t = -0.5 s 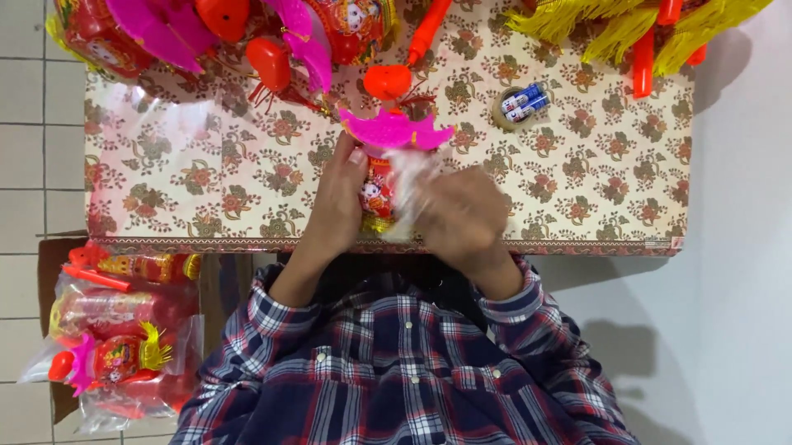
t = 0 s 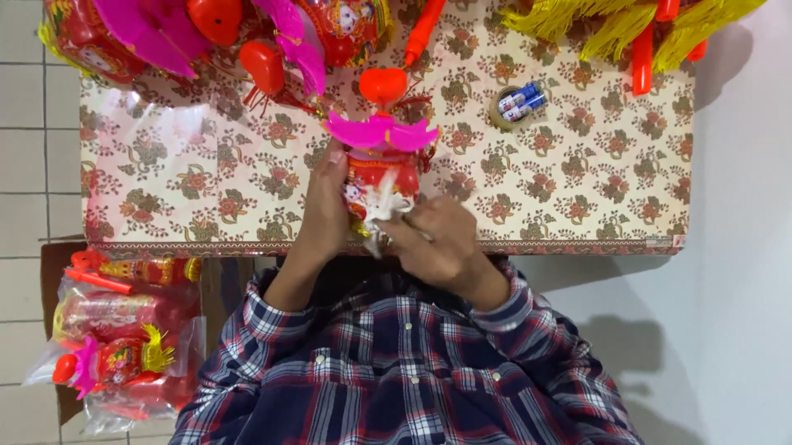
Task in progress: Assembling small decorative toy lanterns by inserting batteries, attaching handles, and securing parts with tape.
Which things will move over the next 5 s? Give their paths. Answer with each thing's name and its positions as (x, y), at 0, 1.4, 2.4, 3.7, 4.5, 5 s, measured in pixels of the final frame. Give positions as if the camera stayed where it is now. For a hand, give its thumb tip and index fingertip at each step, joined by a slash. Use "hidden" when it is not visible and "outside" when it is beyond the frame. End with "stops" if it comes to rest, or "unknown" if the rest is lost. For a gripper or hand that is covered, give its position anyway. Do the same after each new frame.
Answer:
red toy lantern with pink roof and orange handle: (380, 179) (362, 182) (373, 184) (390, 166) (392, 174) (379, 169)
white wiping cloth: (386, 208) (381, 201) (424, 189) (414, 202) (434, 178) (435, 193)
left hand: (342, 150)/(361, 111) (306, 169)/(338, 171) (327, 168)/(372, 161) (365, 177)/(371, 140) (360, 184)/(381, 158) (334, 167)/(364, 170)
right hand: (408, 220)/(412, 210) (392, 220)/(391, 204) (418, 203)/(421, 200) (423, 210)/(428, 185) (437, 190)/(432, 183) (438, 202)/(425, 201)

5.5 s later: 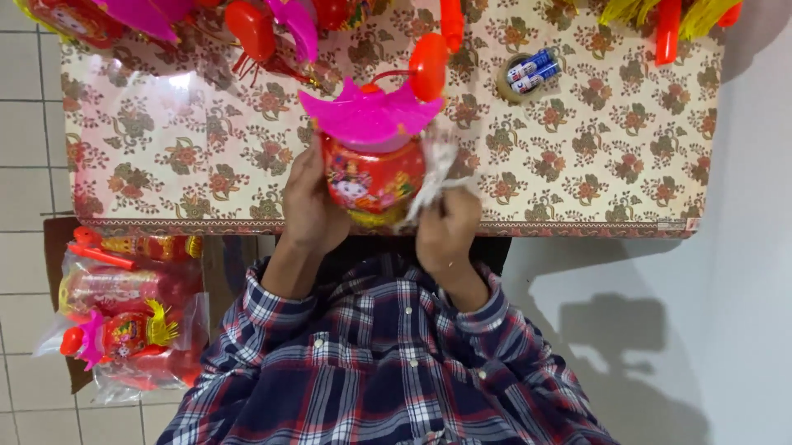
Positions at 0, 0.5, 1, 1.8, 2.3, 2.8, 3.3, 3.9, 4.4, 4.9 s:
red toy lantern with pink roof and orange handle: (374, 163) (342, 171) (284, 140) outside outside outside outside outside outside outside
white wiping cloth: (436, 173) (431, 148) (426, 164) (426, 164) (426, 164) (426, 164) (426, 164) (426, 164) hidden hidden
left hand: (314, 137)/(358, 147) (266, 123)/(323, 115) (199, 79)/(270, 55) outside unknown
right hand: (434, 196)/(429, 215) (441, 158)/(449, 131) (419, 67)/(410, 21) outside unknown

